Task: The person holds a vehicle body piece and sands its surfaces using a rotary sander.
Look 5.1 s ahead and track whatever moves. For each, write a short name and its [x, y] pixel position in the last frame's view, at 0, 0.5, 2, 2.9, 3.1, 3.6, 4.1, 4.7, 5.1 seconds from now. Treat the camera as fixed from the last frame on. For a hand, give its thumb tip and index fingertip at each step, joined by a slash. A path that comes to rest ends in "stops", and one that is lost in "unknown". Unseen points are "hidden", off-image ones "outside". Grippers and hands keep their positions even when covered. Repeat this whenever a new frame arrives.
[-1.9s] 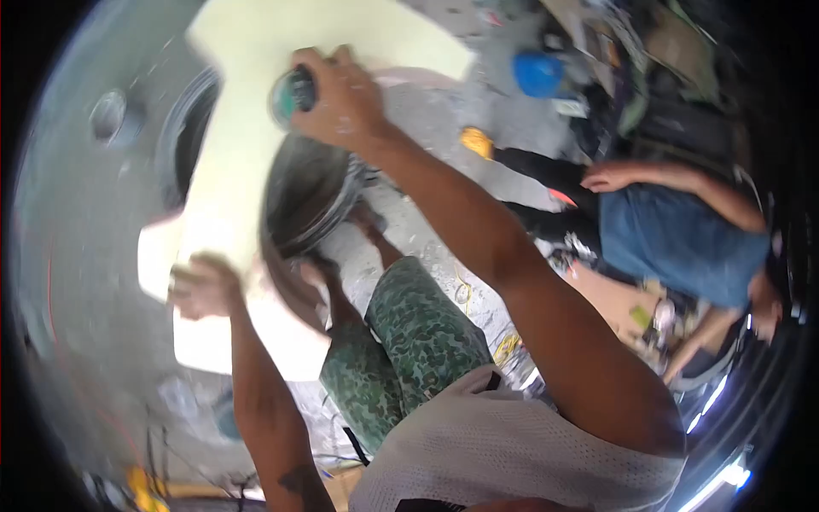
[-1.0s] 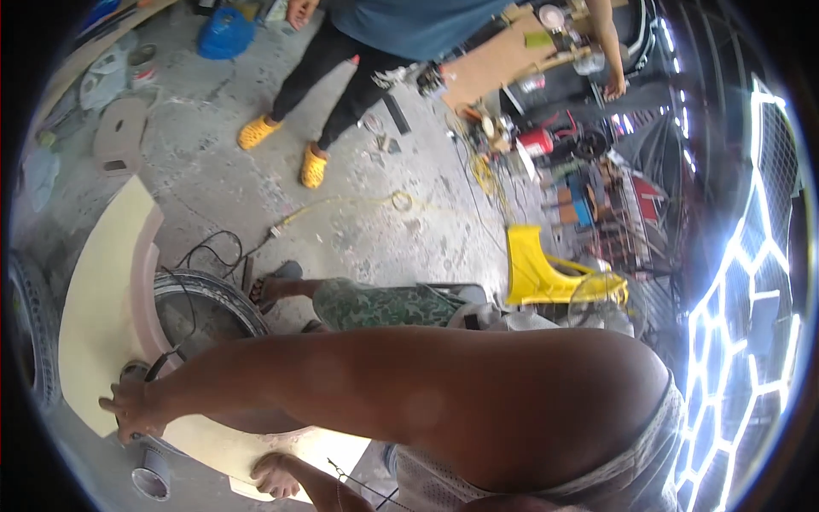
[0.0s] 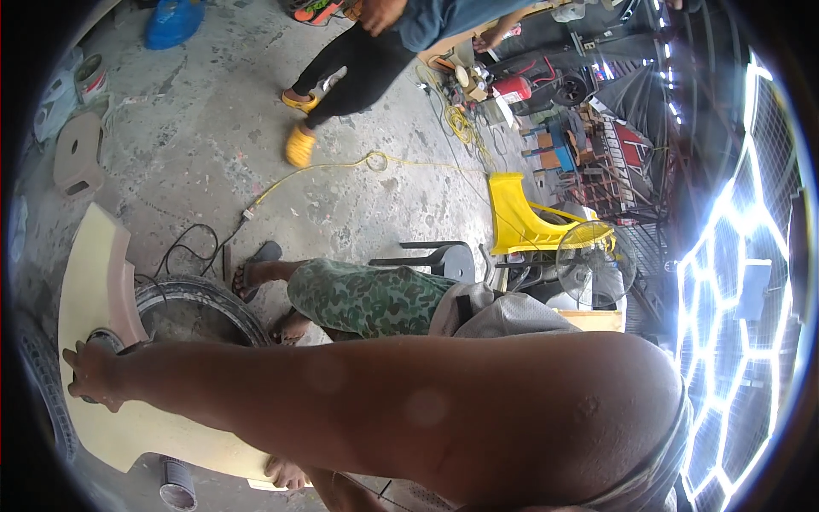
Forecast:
green and black rotary sander: [100, 355] [105, 387] [115, 426] [100, 394] [89, 384] [130, 427] stops
pale yellow vehicle body piece: [166, 430] [166, 445] [201, 424] [230, 441] [231, 441] [232, 446] [223, 439] [218, 431] [213, 428]
left hand: [250, 455]/[255, 469] [251, 457]/[254, 472] [269, 467]/[281, 477] [252, 459]/[263, 472] [249, 461]/[258, 472] [245, 461]/[255, 472] [234, 462]/[245, 475] [264, 459]/[274, 471] [265, 462]/[275, 472]
right hand: [108, 407]/[80, 390] [122, 434]/[97, 430] [130, 438]/[91, 425] [88, 386]/[81, 419] [79, 385]/[73, 414] [185, 457]/[176, 465] [219, 484]/[217, 492] [121, 419]/[101, 436] [126, 424]/[102, 433]

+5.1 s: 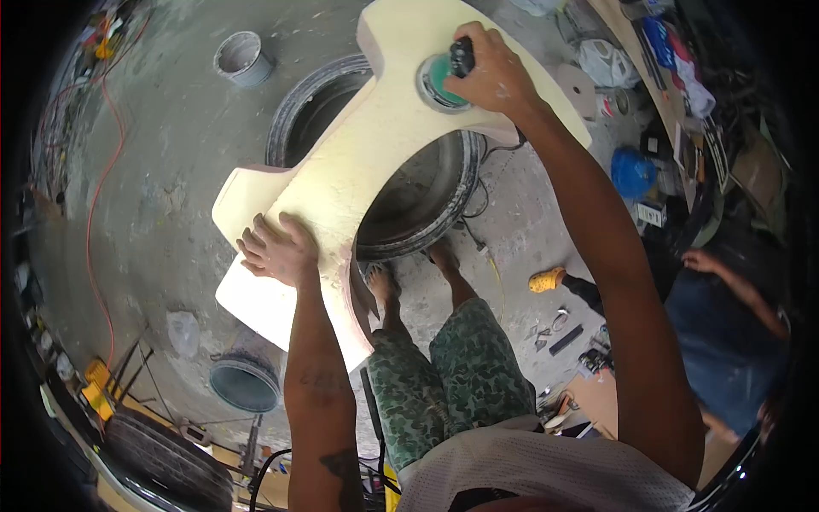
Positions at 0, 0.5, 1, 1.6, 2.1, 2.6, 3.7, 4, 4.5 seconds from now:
green and black rotary sander: [449, 73] [463, 72] [384, 111] [477, 99] [521, 102] [515, 95] [541, 122] [535, 125] [503, 123]
pale yellow vehicle body piece: [348, 166] [347, 159] [330, 179] [357, 148] [359, 156] [353, 162] [342, 155] [339, 153] [336, 165]
right hand: [453, 77]/[461, 36] [462, 79]/[458, 43] [376, 137]/[373, 91] [475, 113]/[487, 70] [522, 108]/[542, 79] [513, 105]/[523, 69] [533, 138]/[562, 101] [529, 140]/[560, 104] [498, 140]/[522, 98]

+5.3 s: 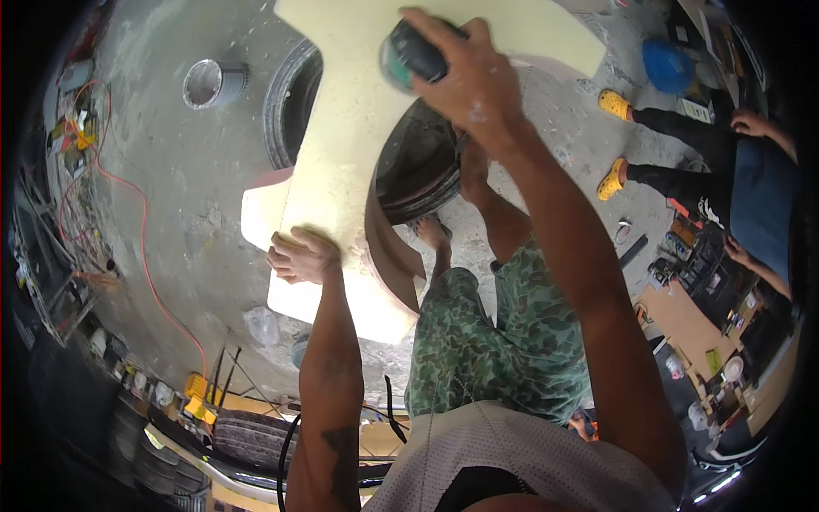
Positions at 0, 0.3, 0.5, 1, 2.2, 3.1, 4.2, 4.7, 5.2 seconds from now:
green and black rotary sander: [413, 55] [361, 66] [318, 151] [311, 112] [337, 145] [577, 226] [319, 129] [518, 25] [352, 115]
pale yellow vehicle body piece: [339, 154] [340, 160] [335, 188] [334, 114] [313, 95] [307, 133] [330, 174] [337, 164] [337, 176]
left hand: [292, 227]/[273, 238] [295, 226]/[275, 236] [294, 227]/[274, 238] [285, 241]/[273, 247] [271, 218]/[254, 229] [273, 229]/[257, 238] [291, 225]/[272, 234] [295, 223]/[275, 232] [298, 219]/[278, 224]
right hand: [418, 76]/[409, 13] [371, 93]/[339, 40] [333, 171]/[281, 151] [276, 140]/[262, 129] [324, 178]/[303, 173] [575, 244]/[587, 221] [329, 146]/[288, 132] [522, 26]/outside [361, 116]/[333, 73]

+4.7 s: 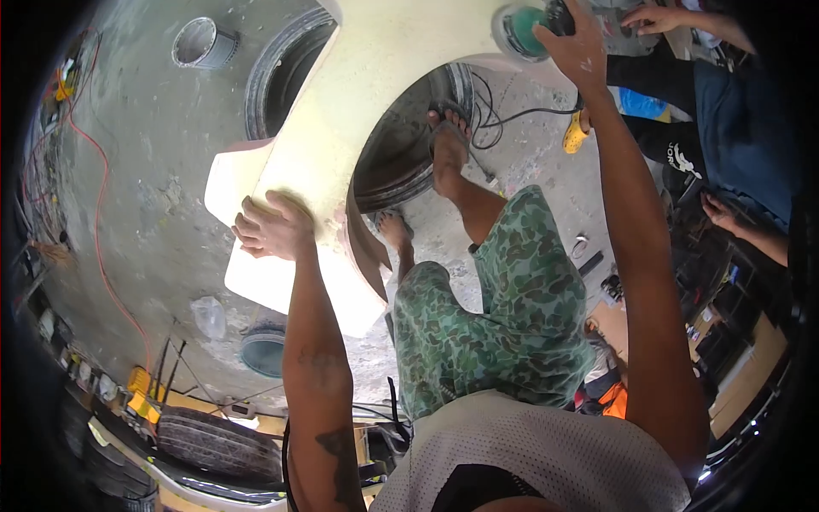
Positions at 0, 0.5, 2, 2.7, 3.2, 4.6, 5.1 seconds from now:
green and black rotary sander: [532, 27] [367, 71] [319, 138] [304, 275] [292, 246] [331, 327] [322, 332]
pale yellow vehicle body piece: [322, 134] [323, 143] [305, 190] [300, 180] [290, 166] [309, 181] [309, 160]
left hand: [269, 191]/[243, 201] [272, 186]/[248, 192] [267, 268]/[254, 284] [264, 269]/[265, 257] [264, 267]/[266, 258] [243, 262]/[242, 236] [230, 163]/[224, 129]
right hand: [537, 28]/outside [377, 73]/[362, 25] [316, 123]/[286, 79] [324, 282]/[293, 267] [308, 251]/[282, 226] [313, 338]/[361, 333] [302, 335]/[346, 351]

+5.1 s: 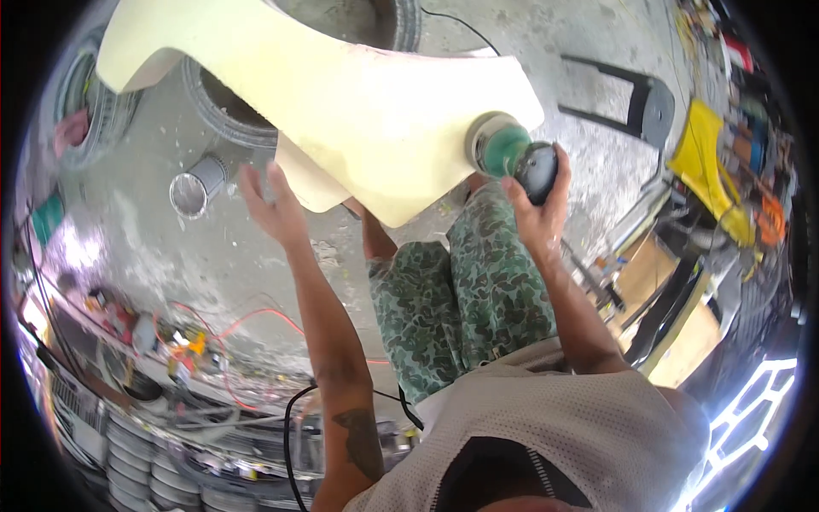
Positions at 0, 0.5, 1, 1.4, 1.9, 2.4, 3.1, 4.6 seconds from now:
green and black rotary sander: [514, 156] [407, 222] [520, 150] [540, 145] [559, 125] [545, 90] [549, 116] [462, 184]
pale yellow vehicle body piece: [314, 83] [327, 98] [311, 108] [309, 100] [299, 92] [294, 97] [302, 94] [306, 92]
left hand: [276, 166]/[246, 166] [325, 42]/[306, 26] [312, 40]/[290, 32] [307, 43]/[282, 35] [305, 44]/[280, 38] [308, 46]/[281, 41] stops
right hand: [503, 180]/[554, 147] [390, 272]/[407, 218] [497, 178]/[540, 141] [517, 166]/[561, 140] [538, 143]/[582, 124] [520, 110]/[569, 89] [534, 133]/[580, 115] [441, 239]/[468, 185]

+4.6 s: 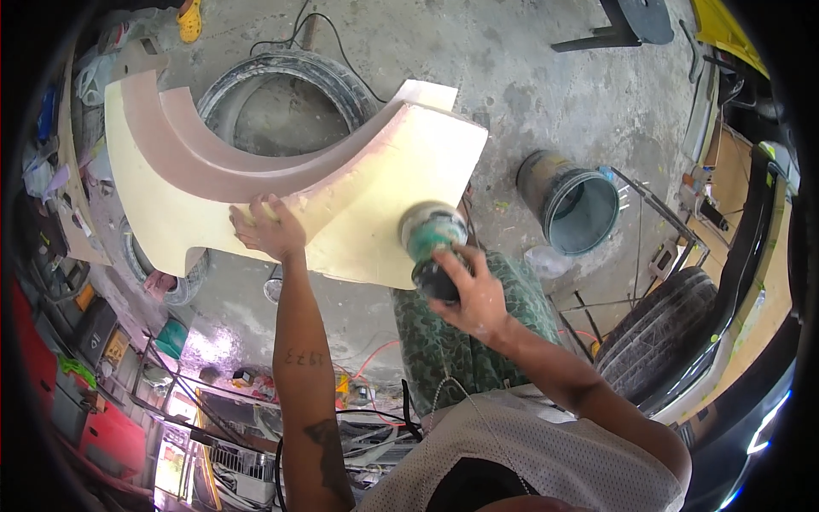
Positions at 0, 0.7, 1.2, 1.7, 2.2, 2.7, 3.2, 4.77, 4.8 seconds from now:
green and black rotary sander: [435, 248] [459, 222] [418, 266] [392, 300] [394, 269] [413, 189] [415, 286] [498, 177] [501, 172]
pale yellow vehicle body piece: [301, 218] [300, 215] [308, 215] [305, 218] [283, 204] [286, 195] [303, 203] [303, 226] [303, 225]
left hand: [273, 195]/[259, 194] [275, 192]/[261, 191] [275, 188]/[258, 185] [280, 190]/[259, 176] [236, 220]/[200, 203] [235, 213]/[201, 195] [239, 216]/[199, 198] [280, 227]/[225, 202] [280, 227]/[225, 202]
right hand: [437, 301]/[436, 252] [450, 266]/[483, 208] [412, 310]/[435, 252] [392, 336]/[406, 290] [400, 297]/[423, 256] [426, 201]/[446, 163] [421, 319]/[431, 276] [509, 207]/[527, 172] [512, 204]/[529, 172]

